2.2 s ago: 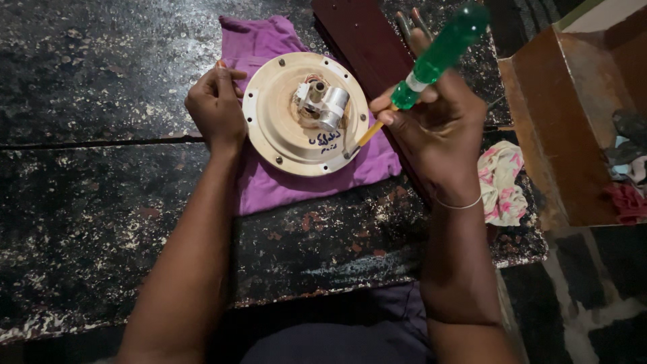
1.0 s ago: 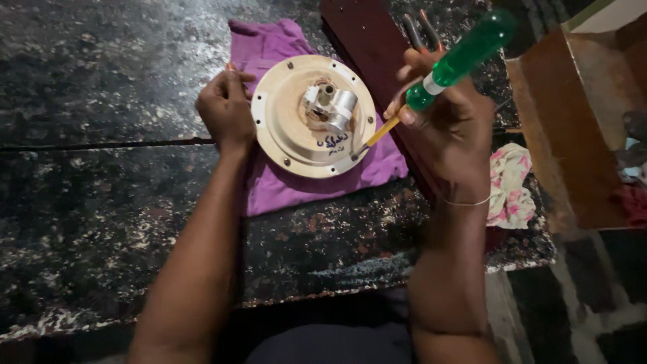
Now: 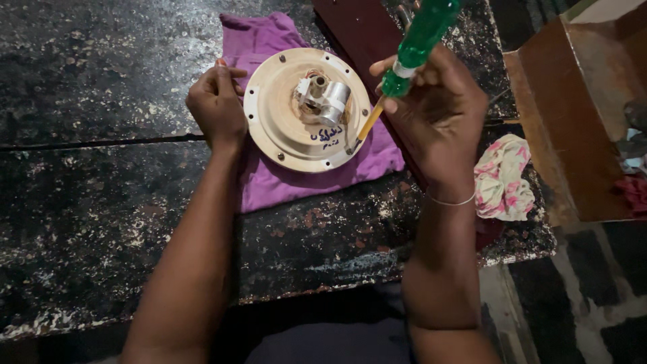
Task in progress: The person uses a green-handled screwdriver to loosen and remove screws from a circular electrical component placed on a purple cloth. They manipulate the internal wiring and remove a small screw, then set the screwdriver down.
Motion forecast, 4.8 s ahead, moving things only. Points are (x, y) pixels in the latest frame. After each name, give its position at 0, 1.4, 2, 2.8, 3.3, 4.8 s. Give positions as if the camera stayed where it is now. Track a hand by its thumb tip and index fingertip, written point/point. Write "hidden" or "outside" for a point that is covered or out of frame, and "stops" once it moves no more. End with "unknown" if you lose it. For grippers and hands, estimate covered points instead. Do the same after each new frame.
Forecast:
green-handled screwdriver: (402, 73) (397, 83) (401, 83) (432, 55) (421, 56) (392, 60)
left hand: (220, 61)/(243, 74) (357, 164)/(345, 134) (355, 161)/(344, 153) (360, 161)/(341, 157) (359, 159)/(347, 151) (355, 153)/(349, 147)
right hand: (379, 97)/(405, 49) (369, 106)/(383, 74) (374, 109)/(389, 74) (404, 79)/(437, 54) (394, 69)/(415, 58) (373, 73)/(391, 53)

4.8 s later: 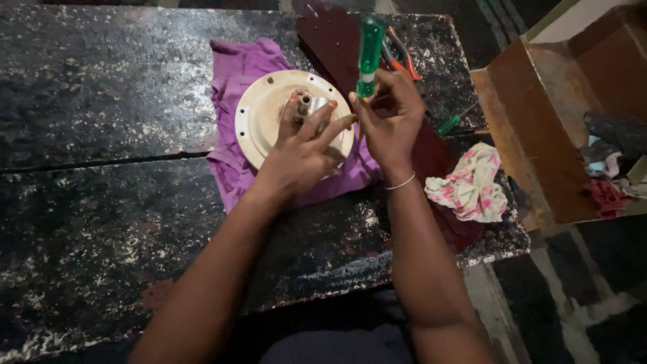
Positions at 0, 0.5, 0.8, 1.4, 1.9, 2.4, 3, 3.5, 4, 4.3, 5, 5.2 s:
green-handled screwdriver: (367, 80) (363, 77) (359, 79) (376, 75) (362, 87) (365, 87) (364, 86) (363, 86) (375, 82) (376, 81) (373, 84) (378, 73)
left hand: (338, 166)/(333, 160) (342, 167)/(336, 168) (353, 171)/(338, 158) (194, 95)/(194, 82) (186, 92)/(183, 82) (167, 86)/(167, 72) (196, 116)/(190, 102) (235, 98)/(238, 82) (220, 90)/(209, 58) (260, 123)/(260, 90) (230, 76)/(227, 69) (201, 68)/(218, 69)
right hand: (350, 91)/(366, 74) (348, 95)/(361, 72) (351, 100)/(359, 76) (357, 92)/(375, 67) (350, 100)/(364, 77) (352, 98)/(366, 76) (351, 99)/(365, 76) (350, 98)/(364, 74) (357, 95)/(376, 70) (360, 95)/(378, 71) (358, 96)/(376, 67) (361, 92)/(379, 58)

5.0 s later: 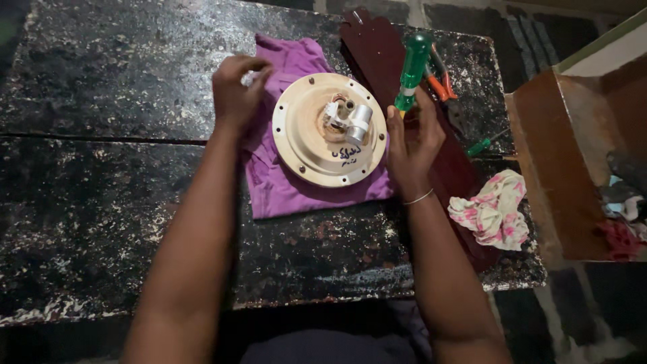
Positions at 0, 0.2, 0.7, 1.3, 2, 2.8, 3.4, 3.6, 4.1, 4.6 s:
green-handled screwdriver: (407, 93) (414, 83) (456, 79) (464, 100) (462, 124) (448, 128) (475, 121) (473, 119) (448, 121) (423, 146)
round cream fan motor housing: (330, 129) (330, 129) (323, 130) (318, 131) (317, 127) (312, 126) stops
small metal screw: (302, 169) (302, 169) (302, 169) (302, 169) (302, 169) (302, 169) (302, 169) (302, 169) (328, 160) (325, 161)
left hand: (269, 73)/(268, 66) (243, 62)/(259, 66) (288, 99)/(273, 122) (306, 102)/(298, 86) (320, 135)/(307, 114) stops
right hand: (392, 103)/(413, 78) (395, 99)/(417, 70) (428, 97)/(459, 80) (436, 110)/(469, 94) (436, 122)/(431, 117) (417, 128)/(418, 120) (457, 130)/(452, 109) (459, 128)/(442, 113) (429, 128)/(420, 117) (415, 162)/(404, 138)

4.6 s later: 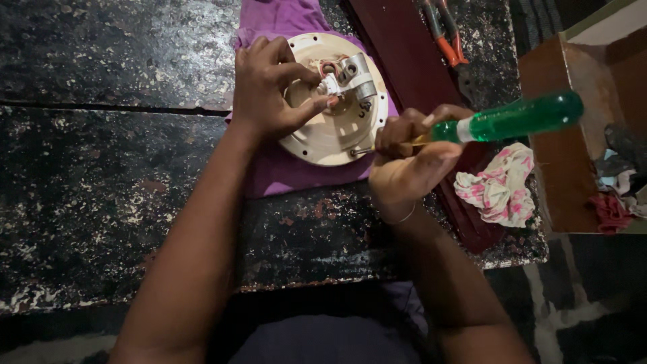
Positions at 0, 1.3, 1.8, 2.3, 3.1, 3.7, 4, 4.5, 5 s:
green-handled screwdriver: (460, 131) (447, 104) (418, 77) (458, 94) (437, 90) (438, 71) (442, 78) (418, 88) (439, 87)
left hand: (328, 105)/(310, 85) (328, 104)/(308, 83) (326, 102)/(310, 78) (326, 104)/(306, 84) (325, 102)/(303, 79) (300, 77)/(303, 79) (306, 75)/(304, 79) (307, 72)/(302, 81) (311, 73)/(302, 81)
right hand: (451, 151)/(435, 118) (432, 129)/(453, 95) (426, 90)/(410, 64) (449, 109)/(500, 55) (400, 98)/(456, 51) (411, 93)/(451, 48) (401, 102)/(456, 58) (394, 108)/(424, 72) (391, 104)/(427, 66)

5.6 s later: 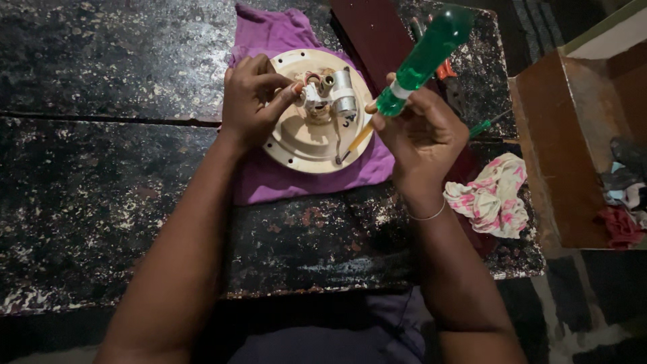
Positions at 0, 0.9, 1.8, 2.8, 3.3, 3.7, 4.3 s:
left hand: (300, 90)/(291, 94) (298, 93)/(292, 93) (297, 94)/(291, 94) (297, 96)/(293, 93) (298, 95)/(293, 93) (296, 94)/(292, 93) (340, 153)/(328, 142)
right hand: (375, 114)/(392, 85) (369, 114)/(390, 82) (371, 114)/(392, 79) (368, 120)/(392, 86) (373, 117)/(391, 75) (366, 118)/(387, 80) (365, 125)/(393, 87)

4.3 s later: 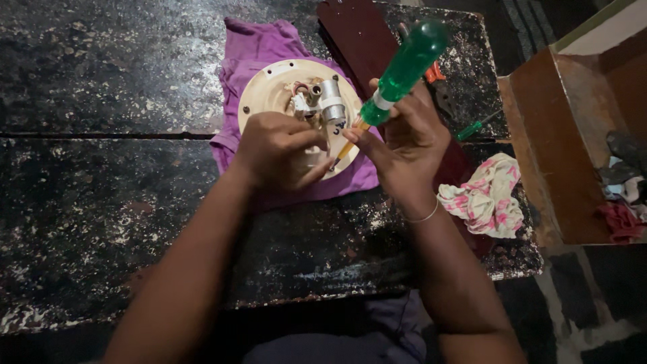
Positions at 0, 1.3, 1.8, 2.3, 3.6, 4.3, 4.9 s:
green-handled screwdriver: (381, 102) (376, 105) (384, 108) (375, 107) (385, 103) (381, 101) (366, 106)
left hand: (332, 160)/(319, 149) (335, 174)/(326, 168) (333, 181)/(333, 156) (334, 179)/(325, 163) (331, 178)/(328, 164) stops
right hand: (353, 133)/(378, 95) (351, 129)/(370, 91) (359, 128)/(368, 84) (352, 130)/(370, 94) (345, 130)/(371, 81) (349, 126)/(360, 82) (353, 137)/(359, 105)

